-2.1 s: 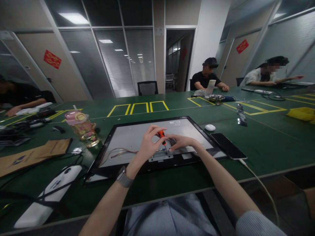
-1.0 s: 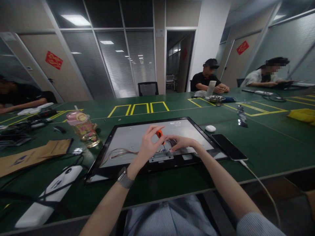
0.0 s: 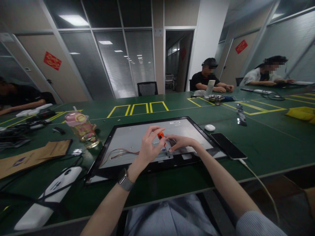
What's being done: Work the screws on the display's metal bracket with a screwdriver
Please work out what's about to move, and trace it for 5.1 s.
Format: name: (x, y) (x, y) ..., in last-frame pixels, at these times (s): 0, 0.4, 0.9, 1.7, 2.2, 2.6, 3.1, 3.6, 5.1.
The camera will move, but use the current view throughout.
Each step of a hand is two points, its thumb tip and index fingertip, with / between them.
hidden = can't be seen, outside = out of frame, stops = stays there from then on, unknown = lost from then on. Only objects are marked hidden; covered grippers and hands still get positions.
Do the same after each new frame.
left hand: (164, 137)/(166, 130) (165, 137)/(165, 131) (163, 135)/(165, 129) (161, 134)/(166, 130) (159, 134)/(166, 131) stops

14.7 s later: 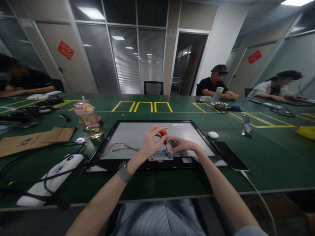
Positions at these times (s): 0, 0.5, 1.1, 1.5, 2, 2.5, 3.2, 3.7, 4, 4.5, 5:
orange and black screwdriver: (165, 140) (167, 141) (157, 136) (150, 137) (150, 138) (150, 138) (153, 140) stops
left hand: (166, 135)/(169, 127) (166, 138)/(170, 129) (156, 132)/(155, 124) (152, 131)/(150, 124) (153, 131)/(151, 124) (153, 131)/(151, 124) (157, 136)/(157, 128) (154, 131)/(157, 128) (152, 131)/(156, 125) (152, 130)/(155, 126) (152, 130)/(154, 127)

